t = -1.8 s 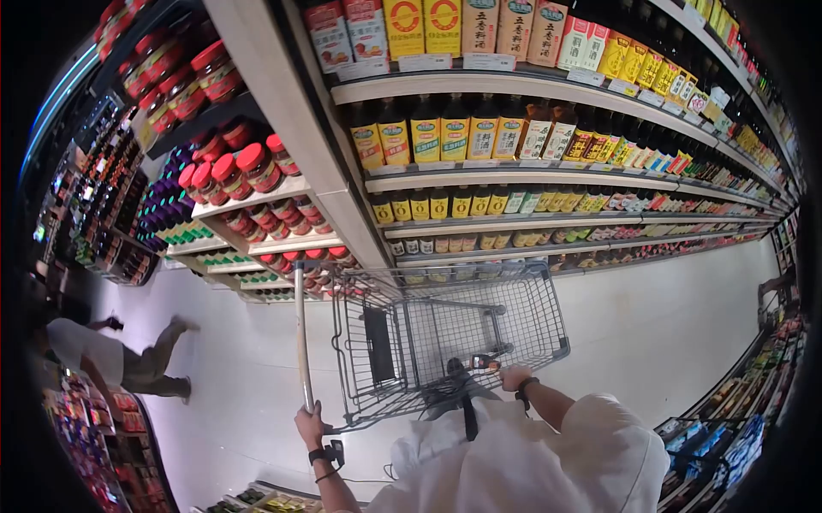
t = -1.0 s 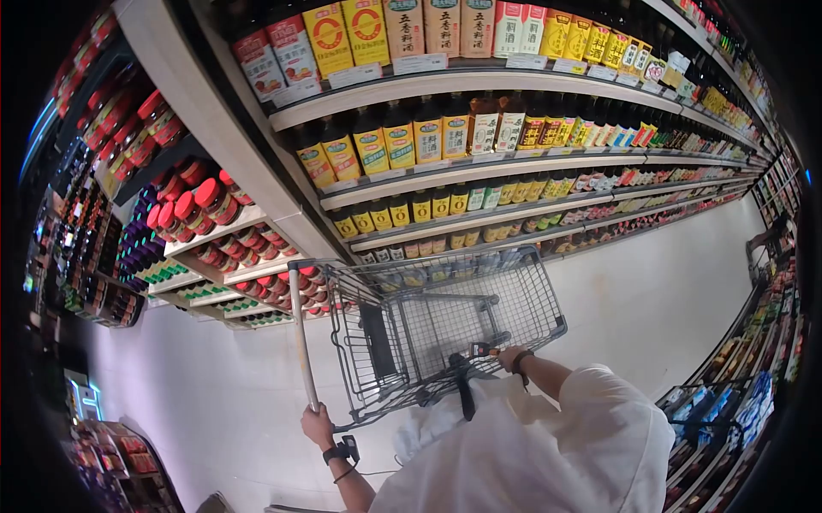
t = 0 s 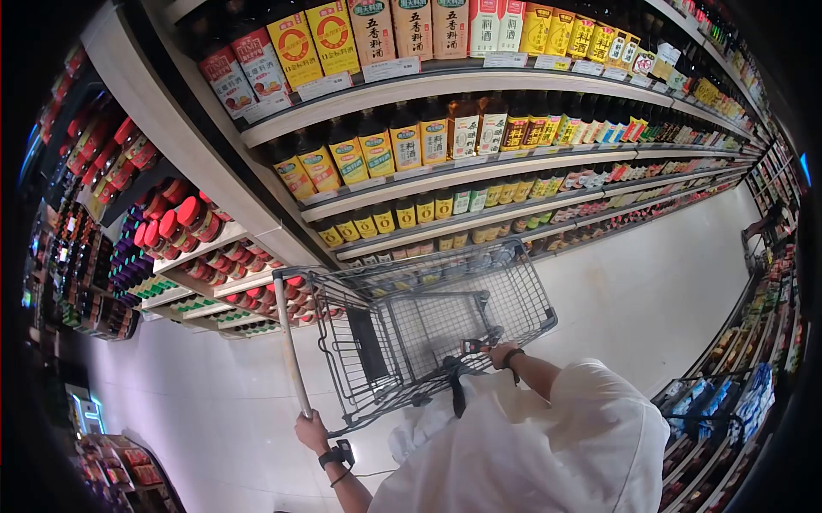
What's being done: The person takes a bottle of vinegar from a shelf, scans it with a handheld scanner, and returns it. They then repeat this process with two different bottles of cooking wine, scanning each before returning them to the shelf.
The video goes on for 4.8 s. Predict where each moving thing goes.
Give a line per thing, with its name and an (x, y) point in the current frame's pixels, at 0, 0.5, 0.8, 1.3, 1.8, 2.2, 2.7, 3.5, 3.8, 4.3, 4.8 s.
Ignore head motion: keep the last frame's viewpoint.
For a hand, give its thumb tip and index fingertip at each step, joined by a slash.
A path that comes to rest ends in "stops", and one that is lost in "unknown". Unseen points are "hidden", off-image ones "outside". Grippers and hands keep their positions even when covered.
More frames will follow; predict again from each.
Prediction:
cooking wine bottle with yellow and orange label: (317, 164) (317, 164) (317, 164) (317, 164) (317, 165) (307, 175) (367, 324) (422, 352) (426, 351) (435, 347) (432, 350)
left hand: (315, 412)/(310, 415) (313, 413)/(308, 416) (312, 412)/(307, 415) (311, 413)/(306, 415) (311, 412)/(305, 416) (310, 411)/(305, 416) (317, 391)/(331, 370) (408, 385)/(455, 368) (427, 392)/(440, 368) (460, 408)/(435, 365) (443, 388)/(424, 367)
right hand: (497, 362)/(496, 358) (494, 369)/(494, 359) (495, 370)/(493, 358) (353, 181)/(347, 166) (295, 143)/(312, 145) (287, 172)/(292, 153) (312, 263)/(306, 260) (435, 307)/(414, 286) (447, 301)/(417, 301) (458, 293)/(419, 306) (451, 298)/(413, 313)

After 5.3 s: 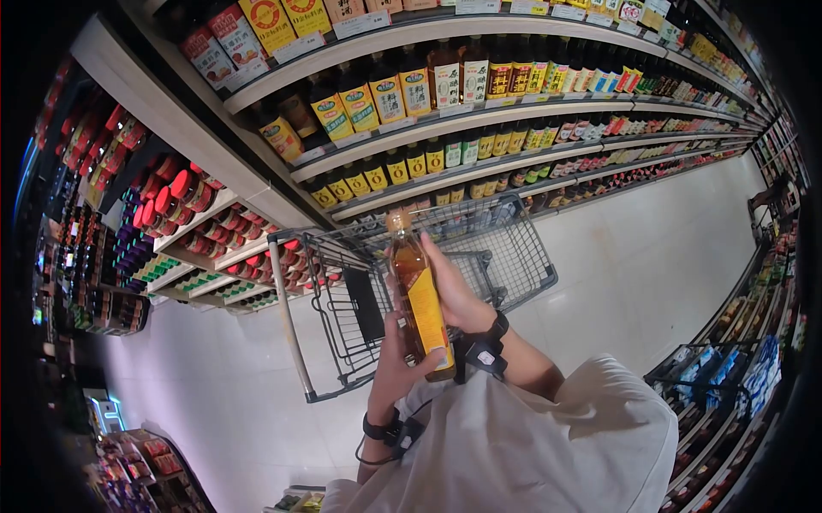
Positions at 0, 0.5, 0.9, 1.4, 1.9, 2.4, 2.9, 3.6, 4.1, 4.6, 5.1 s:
cooking wine bottle with yellow and orange label: (419, 300) (420, 297) (419, 295) (398, 298) (393, 304) (388, 309) (386, 310) (391, 305) (410, 308) (408, 286) (391, 269)
left hand: (441, 351)/(414, 315) (451, 365)/(417, 315) (451, 363)/(419, 315) (393, 326)/(394, 305) (368, 323)/(391, 311) (362, 325)/(392, 320) (360, 329)/(392, 325) (381, 328)/(382, 312) (409, 340)/(381, 321) (311, 342)/(281, 340) (309, 342)/(282, 337)
right hand: (427, 236)/(392, 260) (426, 236)/(391, 255) (427, 235)/(395, 261) (409, 252)/(394, 243) (397, 269)/(398, 242) (393, 275)/(383, 255) (390, 278)/(381, 259) (390, 276)/(387, 256) (392, 270)/(399, 275) (379, 284)/(381, 274) (368, 266)/(366, 257)

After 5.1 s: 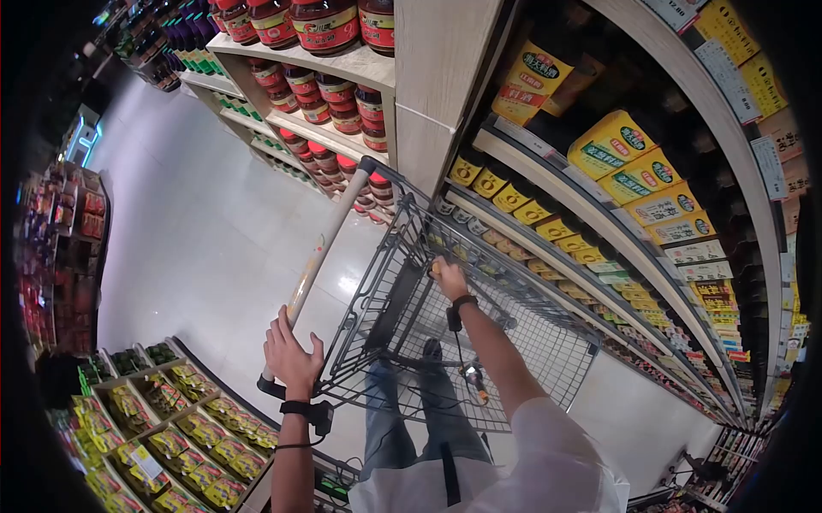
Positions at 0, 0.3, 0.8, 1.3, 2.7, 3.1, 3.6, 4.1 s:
cooking wine bottle with yellow and orange label: (437, 273) (429, 269) (433, 264) (457, 276) stops
left hand: (311, 337)/(282, 306) (312, 338)/(284, 307) (318, 341)/(289, 311) (315, 346)/(283, 317) (339, 357)/(324, 350) (362, 364)/(352, 362) (364, 361)/(349, 362) (360, 359)/(345, 358)
right hand: (432, 273)/(436, 261) (427, 269)/(432, 259) (437, 266)/(438, 259) (444, 296)/(455, 274) (543, 412)/(543, 409) (678, 340)/(674, 327) (711, 215)/(718, 170) (681, 213)/(697, 175)

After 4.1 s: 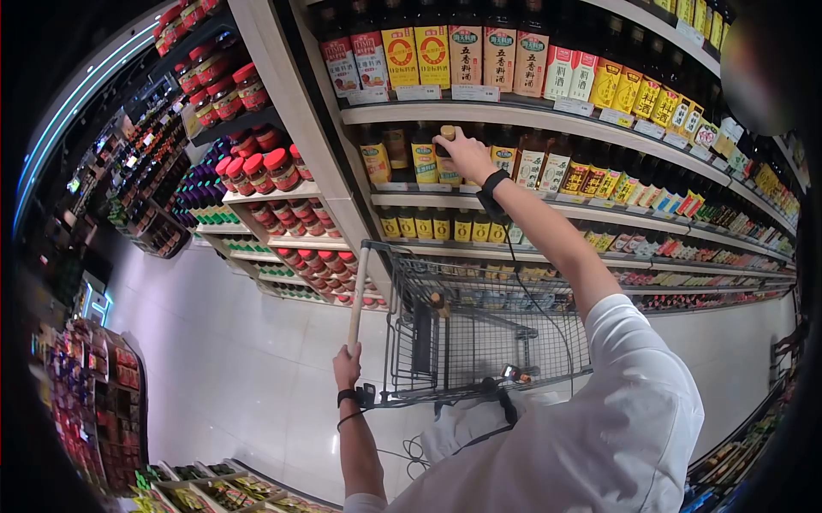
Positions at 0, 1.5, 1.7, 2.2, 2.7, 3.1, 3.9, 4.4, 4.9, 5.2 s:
cooking wine bottle with yellow and green label: (448, 159) (460, 358) (460, 363) (459, 364) (454, 362) (454, 362) (458, 365) (452, 363) (446, 366) (429, 373)
left hand: (359, 344)/(353, 354) (457, 427)/(456, 376) (459, 437)/(458, 380) (462, 439)/(458, 382) (458, 435)/(456, 383) (459, 430)/(456, 381) (436, 391)/(455, 379) (439, 384)/(455, 372) (438, 379)/(441, 367) (406, 374)/(449, 373)
right hand: (447, 160)/(438, 140) (478, 342)/(477, 306) (479, 348)/(474, 312) (477, 348)/(474, 314) (475, 352)/(477, 314) (474, 352)/(477, 314) (471, 358)/(481, 322) (471, 356)/(481, 323) (467, 360)/(468, 332) (457, 367)/(448, 350)

